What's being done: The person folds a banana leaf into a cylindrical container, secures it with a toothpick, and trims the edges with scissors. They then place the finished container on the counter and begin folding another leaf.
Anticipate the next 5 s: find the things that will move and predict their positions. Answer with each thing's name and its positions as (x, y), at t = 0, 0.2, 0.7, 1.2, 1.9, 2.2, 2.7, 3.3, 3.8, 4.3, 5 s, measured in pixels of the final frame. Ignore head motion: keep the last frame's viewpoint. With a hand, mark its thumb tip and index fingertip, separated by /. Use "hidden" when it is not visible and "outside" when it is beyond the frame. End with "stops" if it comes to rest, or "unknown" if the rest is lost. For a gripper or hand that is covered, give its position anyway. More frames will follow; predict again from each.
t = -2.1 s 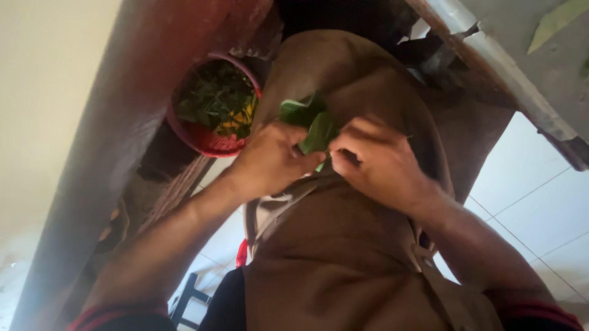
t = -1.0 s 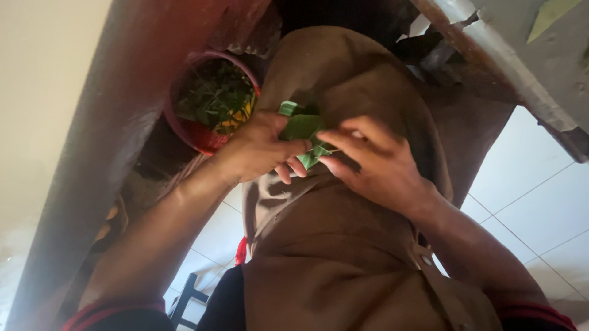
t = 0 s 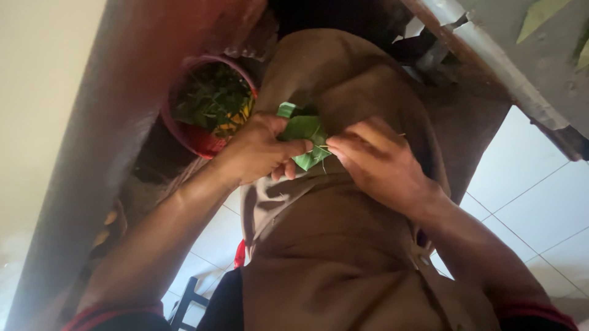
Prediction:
folded banana leaf cup: (305, 138) (305, 136) (305, 134) (304, 133) (303, 135) (301, 134) (296, 126) (316, 136) (319, 146) (315, 129) (322, 123)
thin bamboo toothpick: (329, 146) (326, 147) (324, 150) (323, 152) hidden hidden hidden (394, 107) hidden hidden hidden
left hand: (311, 144)/(310, 146) (310, 146)/(310, 146) (310, 147)/(310, 147) (310, 149)/(314, 149) (310, 160)/(314, 161) (311, 160)/(314, 160) (316, 152)/(315, 156) (315, 159)/(320, 148) (303, 169)/(317, 125) (314, 139)/(319, 137) (321, 136)/(322, 139)
right hand: (333, 151)/(330, 142) (343, 151)/(328, 143) (343, 155)/(323, 144) (341, 162)/(322, 148) (331, 158)/(323, 155) (327, 158)/(323, 152) (329, 145)/(334, 143) (371, 126)/(370, 103) (333, 140)/(334, 129) (346, 155)/(334, 144) (346, 156)/(329, 140)

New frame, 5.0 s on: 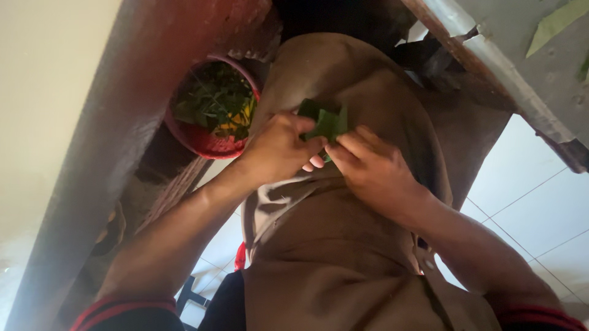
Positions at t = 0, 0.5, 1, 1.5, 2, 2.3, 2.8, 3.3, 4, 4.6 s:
folded banana leaf cup: (324, 127) (321, 131) (319, 126) (321, 126) (319, 126) (319, 128) (323, 126) (313, 126) (321, 117) (309, 115)
left hand: (323, 140)/(324, 143) (314, 154)/(308, 157) (317, 152)/(309, 156) (312, 147)/(313, 152) (315, 149)/(309, 156) (318, 149)/(308, 156) (322, 150)/(323, 147) (313, 140)/(318, 137) (298, 165)/(305, 155) (308, 134)/(310, 128)
right hand: (348, 160)/(331, 144) (337, 154)/(333, 150) (336, 149)/(332, 147) (335, 148)/(332, 145) (337, 151)/(335, 148) (333, 154)/(333, 146) (333, 148)/(331, 145) (349, 141)/(340, 132) (327, 92)/(333, 80) (344, 144)/(338, 131)

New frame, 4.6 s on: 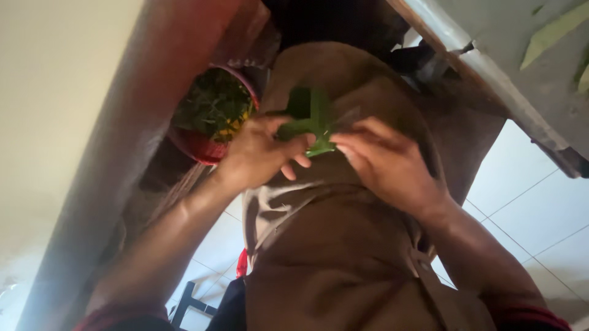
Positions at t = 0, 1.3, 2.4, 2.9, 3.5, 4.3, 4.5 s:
folded banana leaf cup: (308, 121) (324, 115) (324, 121) (323, 122) (316, 151) (394, 30) (453, 7)
left hand: (308, 140)/(309, 134) (328, 137)/(329, 134) (318, 142)/(318, 145) (325, 145)/(325, 142) (315, 177)/(315, 179) (353, 106)/(385, 56) (377, 92)/(413, 45)
right hand: (343, 150)/(337, 138) (337, 146)/(337, 139) (340, 140)/(337, 139) (338, 146)/(336, 141) (344, 177)/(326, 176) outside outside

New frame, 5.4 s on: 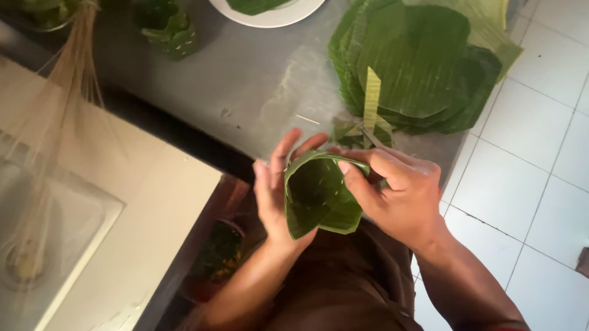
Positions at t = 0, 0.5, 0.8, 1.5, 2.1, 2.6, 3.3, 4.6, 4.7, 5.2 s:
folded banana leaf cup: (322, 193) (322, 178) (336, 182) (306, 179) (309, 223) (297, 243) (299, 183) (330, 134) (340, 137) (357, 158)
orange-handled scissors: (379, 144) (379, 144) (379, 144) (379, 144) (391, 160) (395, 166) (400, 174) (402, 206) (393, 211) (409, 207)
left hand: (256, 166)/(299, 132) (282, 143)/(317, 137) (287, 149)/(322, 135) (237, 149)/(291, 147) (270, 195)/(299, 189) (259, 205)/(292, 209) (264, 152)/(300, 149) (278, 132)/(309, 118) (285, 136)/(316, 109) (311, 149)/(332, 120)
right hand: (347, 165)/(350, 155) (339, 161)/(346, 135) (348, 150)/(357, 146) (327, 157)/(339, 154) (399, 160)/(397, 169) (292, 105)/(288, 97) (409, 198)/(414, 171) (384, 240)/(399, 197) (377, 244)/(383, 204) (385, 241)/(402, 192)

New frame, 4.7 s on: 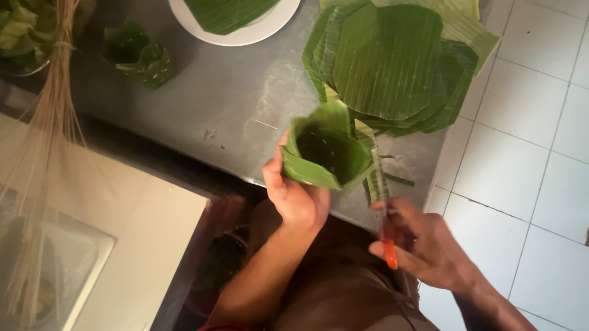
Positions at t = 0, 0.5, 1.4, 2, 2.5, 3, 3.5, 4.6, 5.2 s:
folded banana leaf cup: (324, 147) (343, 166) (309, 161) (304, 185) (305, 180) (307, 174) (310, 166) (287, 191) (300, 195)
orange-handled scissors: (386, 213) (401, 209) (359, 213) (354, 219) (358, 214) (360, 212) (360, 220) (348, 217) (348, 219)
left hand: (270, 152)/(297, 122) (296, 162)/(315, 130) (340, 201)/(298, 135) (350, 228)/(288, 151) (348, 217)/(287, 147) (338, 208)/(288, 143) (306, 186)/(310, 166) (320, 220)/(307, 199) (338, 223)/(291, 181)
right hand: (373, 248)/(377, 207) (381, 244)/(393, 193) (342, 254)/(367, 198) (338, 263)/(360, 213) (342, 253)/(366, 212) (346, 249)/(362, 218) (340, 260)/(361, 213) (328, 256)/(356, 211) (332, 259)/(353, 219)

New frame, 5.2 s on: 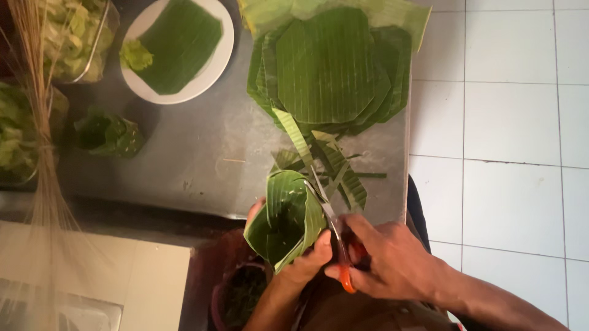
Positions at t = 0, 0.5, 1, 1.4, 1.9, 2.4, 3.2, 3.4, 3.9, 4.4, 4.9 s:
folded banana leaf cup: (284, 217) (289, 209) (284, 201) (276, 200) (277, 221) (280, 221) (283, 194) (288, 194) (307, 190) stops
orange-handled scissors: (335, 228) (340, 220) (351, 229) (339, 233) (335, 235) (333, 230) (346, 218) (347, 228) (346, 236) stops
left hand: (329, 234)/(271, 207) (334, 237)/(276, 189) (308, 226)/(295, 187) (305, 234)/(282, 194) (315, 247)/(281, 227) (318, 241)/(273, 213) (289, 229)/(263, 193) (259, 212)/(268, 178) (278, 199)/(289, 178) (280, 212)/(291, 182) (286, 216)/(284, 179)
right hand: (334, 271)/(345, 225) (351, 252)/(347, 222) (347, 272)/(354, 229) (335, 275)/(348, 220) (330, 280)/(342, 227) (336, 270)/(345, 220) (341, 257)/(352, 222) (346, 270)/(355, 217) (351, 270)/(357, 214) (352, 284)/(351, 229) (355, 275)/(354, 228)

